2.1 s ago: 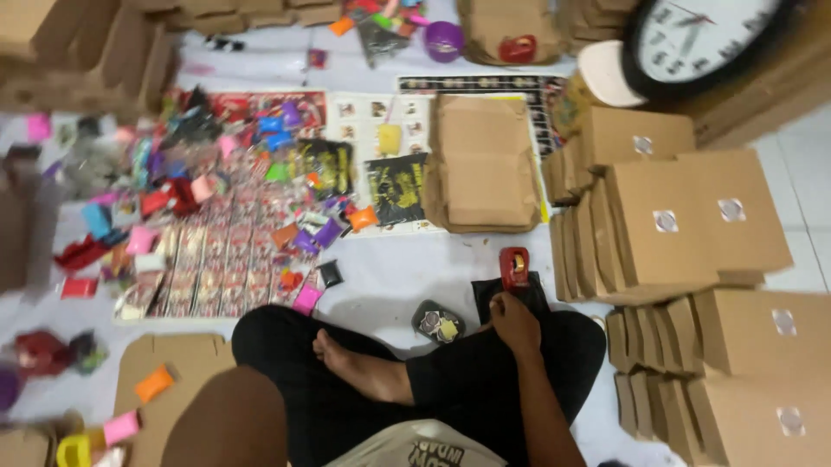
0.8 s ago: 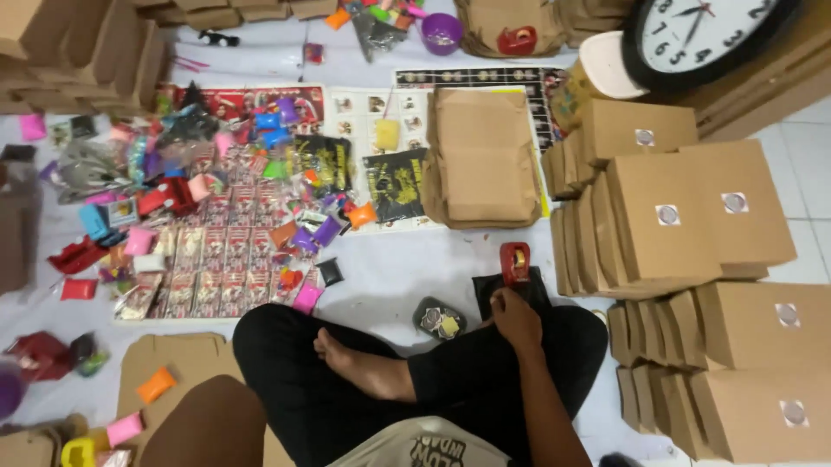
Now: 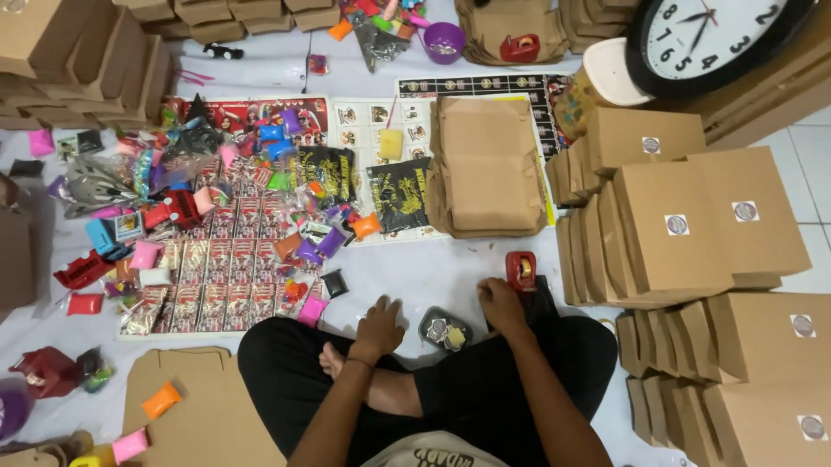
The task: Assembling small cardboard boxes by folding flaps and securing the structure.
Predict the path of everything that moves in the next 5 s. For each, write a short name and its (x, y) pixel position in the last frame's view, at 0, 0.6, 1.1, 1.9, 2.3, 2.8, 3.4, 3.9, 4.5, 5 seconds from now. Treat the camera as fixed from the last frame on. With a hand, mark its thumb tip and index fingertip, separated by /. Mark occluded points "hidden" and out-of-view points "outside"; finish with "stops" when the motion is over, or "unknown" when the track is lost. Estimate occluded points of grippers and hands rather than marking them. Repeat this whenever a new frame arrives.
brown cardboard box blank: (490, 163) (490, 163) (480, 163) (480, 163) (482, 166) (477, 164) (479, 162) (479, 160) (477, 158) (466, 180)
left hand: (401, 328)/(397, 303) (408, 330)/(391, 304) (417, 340)/(391, 301) (414, 342)/(391, 301) (411, 308)/(402, 293) (463, 250)/(464, 227) (451, 252)/(449, 231) (447, 255)/(448, 234) (454, 225)/(446, 219) (445, 203)/(431, 197)
right hand: (481, 293)/(480, 288) (440, 233)/(439, 218) (464, 221)/(469, 209) (455, 210)/(462, 217) (452, 220)/(462, 224) (456, 212)/(463, 225) (450, 225)/(452, 223) (461, 220)/(462, 221) (469, 198)/(464, 198) (451, 233)/(446, 237)

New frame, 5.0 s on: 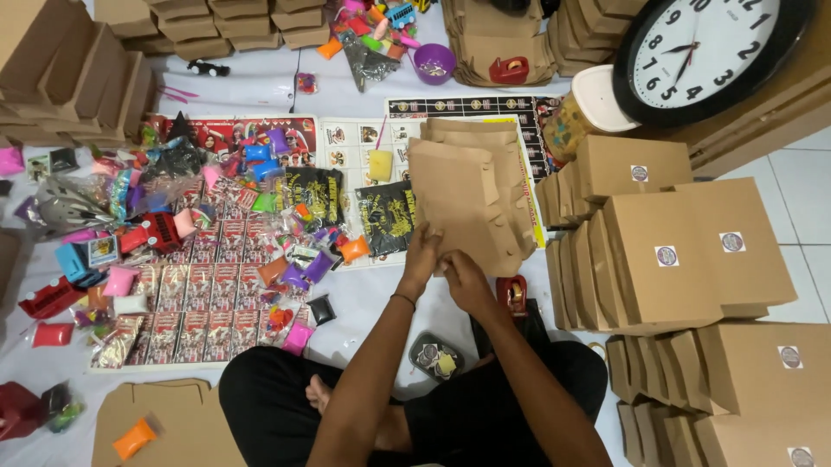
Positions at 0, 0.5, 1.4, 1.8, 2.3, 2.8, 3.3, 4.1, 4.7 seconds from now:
brown cardboard box blank: (464, 208) (422, 249) (419, 257) (419, 258) (419, 257) (423, 252) stops
left hand: (442, 231)/(427, 222) (373, 280)/(367, 270) (371, 306)/(374, 305) (368, 308)/(376, 311) (370, 308)/(378, 310) (384, 311)/(384, 310) stops
right hand: (448, 262)/(443, 266) (474, 288)/(480, 281) (467, 309)/(481, 287) (369, 340)/(377, 323) (391, 320)/(390, 318) (398, 306)/(396, 305) stops

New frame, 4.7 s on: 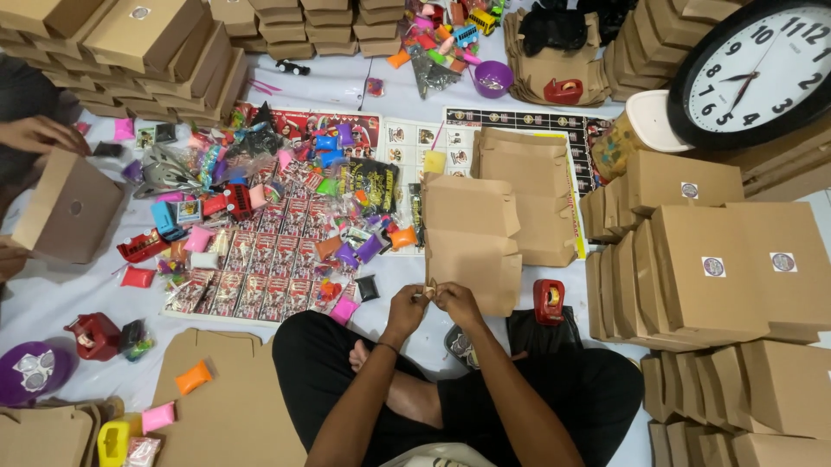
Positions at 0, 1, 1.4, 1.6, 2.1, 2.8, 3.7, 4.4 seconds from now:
brown cardboard box blank: (473, 243) (478, 244) (481, 248) (482, 250) (484, 250) (468, 258) (467, 258) (472, 266)
right hand: (437, 293)/(434, 289) (432, 287)/(430, 284) (432, 288)/(433, 286) (430, 287)/(430, 287) (436, 287)/(433, 287) (425, 307)/(422, 300) (424, 255)/(426, 254) (430, 286)/(431, 283)

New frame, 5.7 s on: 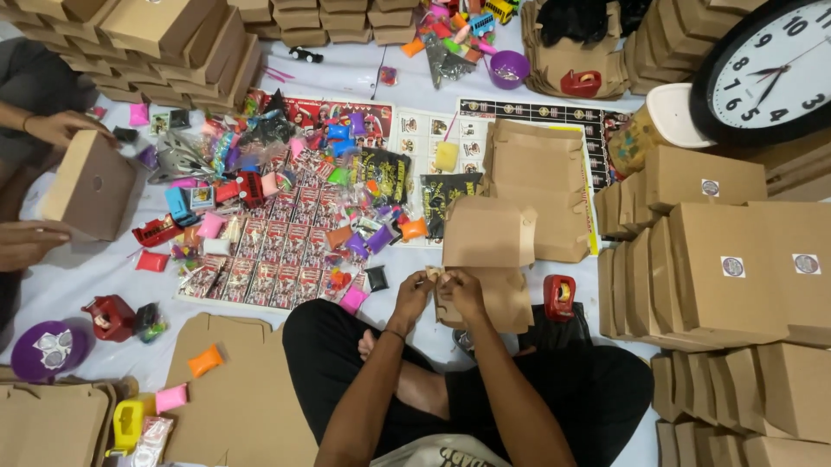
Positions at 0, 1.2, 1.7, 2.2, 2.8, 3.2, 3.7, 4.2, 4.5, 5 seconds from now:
brown cardboard box blank: (487, 266) (486, 265) (489, 267) (487, 268) (486, 269) (486, 268) (488, 270) (479, 259) (474, 260) (470, 260)
left hand: (435, 276)/(436, 277) (438, 278)/(437, 280) (438, 277)/(436, 278) (438, 278)/(436, 278) (436, 280)/(441, 282) (434, 280)/(436, 281) (440, 277)/(444, 280) (431, 277)/(432, 272) (426, 282)/(430, 273) (426, 281)/(420, 269)
right hand: (445, 275)/(443, 276) (444, 276)/(443, 277) (443, 276)/(445, 277) (446, 277)/(445, 276) (440, 277)/(441, 278) (440, 278)/(441, 278) (443, 271)/(440, 274) (438, 277)/(430, 275) (430, 283)/(427, 278) (435, 291)/(427, 276)

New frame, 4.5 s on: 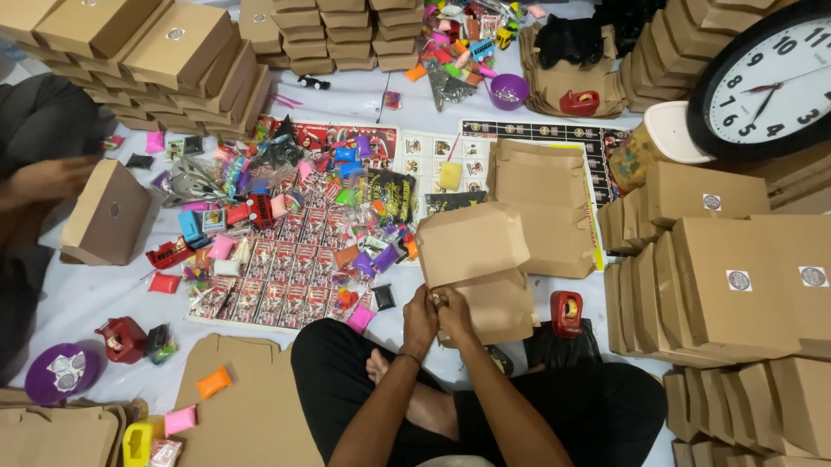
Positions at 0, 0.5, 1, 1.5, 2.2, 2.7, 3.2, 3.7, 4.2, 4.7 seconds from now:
brown cardboard box blank: (476, 275) (473, 275) (460, 270) (454, 258) (454, 270) (437, 272) stops
left hand: (429, 298)/(434, 289) (430, 297)/(424, 285) (418, 291)/(419, 286) (410, 282)/(413, 287) (472, 296)/(472, 293) (480, 272)/(479, 282) (479, 277)/(482, 282) (480, 276)/(482, 279) (477, 276)/(481, 277) (481, 281)/(483, 283)
right hand: (434, 299)/(431, 293) (439, 307)/(430, 292) (450, 300)/(449, 281) (506, 274)/(516, 263) (498, 286)/(495, 277) (483, 286)/(481, 272) (483, 287)/(482, 271) (484, 291)/(495, 275) (497, 283)/(496, 279) (491, 284)/(492, 282)

